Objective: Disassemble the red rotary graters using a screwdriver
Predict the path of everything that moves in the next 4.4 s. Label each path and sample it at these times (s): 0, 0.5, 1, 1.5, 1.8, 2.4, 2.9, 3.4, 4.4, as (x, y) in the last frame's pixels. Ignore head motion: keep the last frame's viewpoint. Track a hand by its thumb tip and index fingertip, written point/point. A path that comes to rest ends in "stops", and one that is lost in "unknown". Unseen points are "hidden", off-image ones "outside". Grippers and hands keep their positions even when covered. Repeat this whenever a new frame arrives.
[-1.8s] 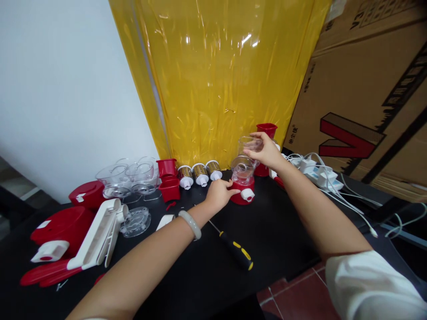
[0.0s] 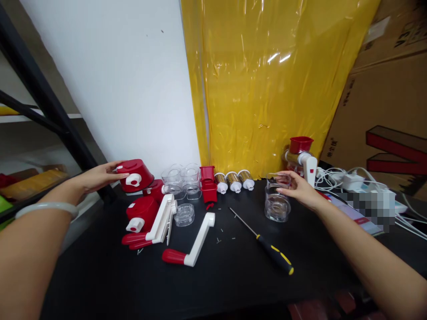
red grater suction base: (135, 175) (149, 177) stops
clear plastic grater housing: (277, 198) (270, 198) (267, 196) (276, 186) (282, 187) stops
white crank handle with red grip: (199, 243) (199, 243) (199, 243) (199, 243) (199, 243) (202, 237) (198, 223) (202, 218) (203, 217)
black and yellow screwdriver: (270, 250) (270, 250) (270, 250) (270, 250) (270, 250) (273, 241) (273, 197) (274, 202) (276, 201)
left hand: (134, 174)/(134, 163) (143, 174)/(146, 166) (143, 170)/(147, 164) (140, 153)/(128, 144) (188, 215)/(185, 202) (212, 225)/(207, 220) (208, 208)/(208, 202) (208, 208)/(202, 199) (211, 209)/(205, 196)
right hand: (277, 190)/(278, 176) (276, 192)/(273, 176) (275, 191)/(272, 174) (280, 178)/(282, 164) (279, 193)/(285, 185) (270, 243)/(282, 249) (271, 196)/(273, 195) (278, 199)/(278, 200) (279, 201)/(280, 200)

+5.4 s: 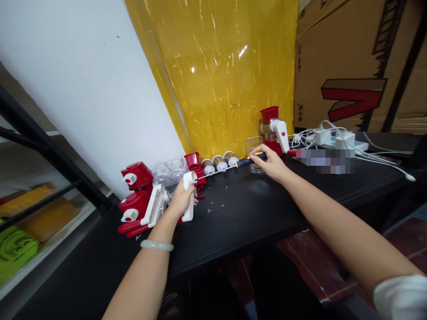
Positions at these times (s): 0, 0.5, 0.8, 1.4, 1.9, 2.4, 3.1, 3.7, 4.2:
right hand: (250, 157)/(252, 156) (251, 159)/(251, 154) (250, 158)/(253, 164) (249, 162)/(251, 154) (248, 162)/(248, 158) (253, 151)/(253, 162) (246, 148)/(248, 158) (246, 158)/(247, 151) (244, 163)/(245, 151)

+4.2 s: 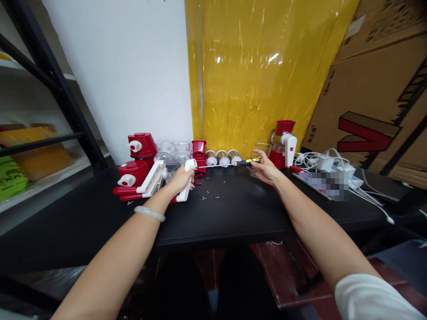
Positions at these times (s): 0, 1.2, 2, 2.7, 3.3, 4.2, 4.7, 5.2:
right hand: (251, 163)/(254, 153) (249, 162)/(253, 156) (252, 161)/(252, 156) (252, 157)/(252, 161) (252, 156)/(251, 163) (256, 156)/(254, 156) stops

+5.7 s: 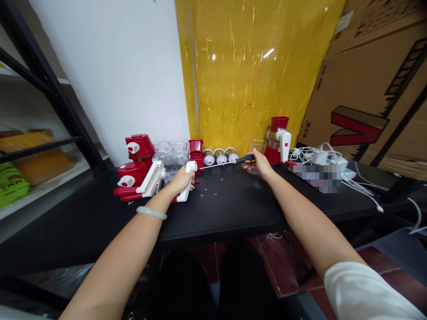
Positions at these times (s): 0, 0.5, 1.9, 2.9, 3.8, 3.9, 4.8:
white crank handle with red grip: (187, 183) (187, 183) (187, 183) (188, 182) (176, 164) (175, 166) (183, 166)
left hand: (194, 176)/(194, 170) (194, 176)/(194, 170) (196, 177)/(196, 171) (203, 181)/(199, 171) (198, 165)/(177, 157) (198, 164)/(175, 159) (199, 168)/(184, 159)
right hand: (250, 151)/(249, 155) (249, 151)/(249, 159) (249, 151)/(253, 158) (251, 153)/(253, 158) (255, 145)/(255, 153) (256, 145)/(255, 152) (260, 147)/(261, 148)

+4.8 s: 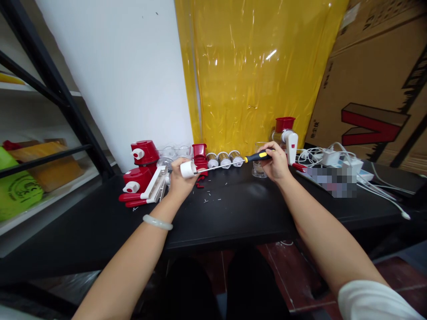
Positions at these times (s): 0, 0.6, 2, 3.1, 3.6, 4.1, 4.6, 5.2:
white crank handle with red grip: (185, 172) (185, 175) (188, 185) (189, 191) stops
black and yellow screwdriver: (254, 157) (256, 158) (248, 161) (246, 165) (245, 162) (245, 167) (247, 161) (245, 161)
left hand: (202, 172)/(187, 164) (200, 168)/(188, 169) (196, 177)/(194, 166) (197, 184)/(196, 177) stops
right hand: (265, 150)/(266, 150) (274, 144)/(267, 152) (257, 149)/(253, 159) (256, 151)/(252, 163) (252, 159)/(254, 152) (253, 154)/(251, 164) (253, 159)/(255, 152) (254, 160)/(256, 150)

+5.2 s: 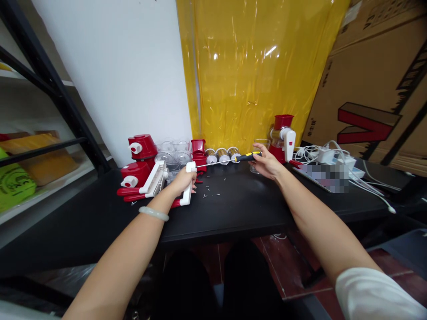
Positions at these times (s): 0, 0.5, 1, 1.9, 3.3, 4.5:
right hand: (253, 156)/(255, 147) (249, 153)/(249, 161) (256, 147)/(250, 160) (251, 150)/(252, 158) (252, 151)/(252, 162) (252, 155)/(251, 151)

